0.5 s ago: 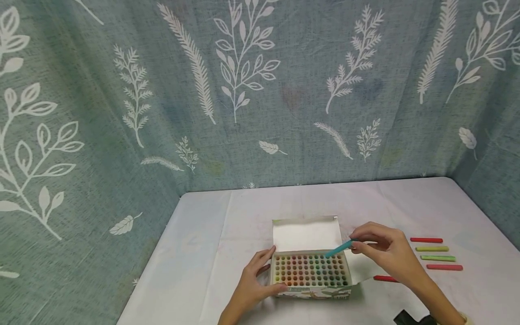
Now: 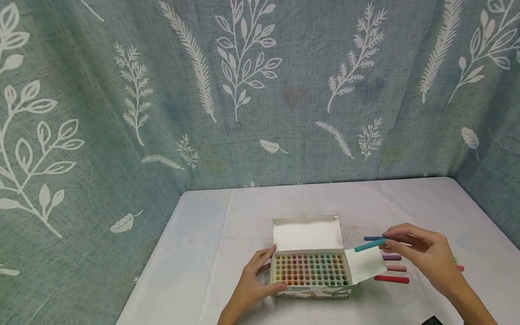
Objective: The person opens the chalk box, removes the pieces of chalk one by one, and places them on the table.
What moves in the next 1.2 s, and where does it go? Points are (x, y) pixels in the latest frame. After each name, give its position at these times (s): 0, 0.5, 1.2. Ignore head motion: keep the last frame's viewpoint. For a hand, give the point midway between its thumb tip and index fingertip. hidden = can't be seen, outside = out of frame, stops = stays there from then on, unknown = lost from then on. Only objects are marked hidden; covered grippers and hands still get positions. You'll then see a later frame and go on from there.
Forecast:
teal chalk stick: (371, 245) (398, 246) (430, 264)
right hand: (376, 237) (403, 239) (435, 256)

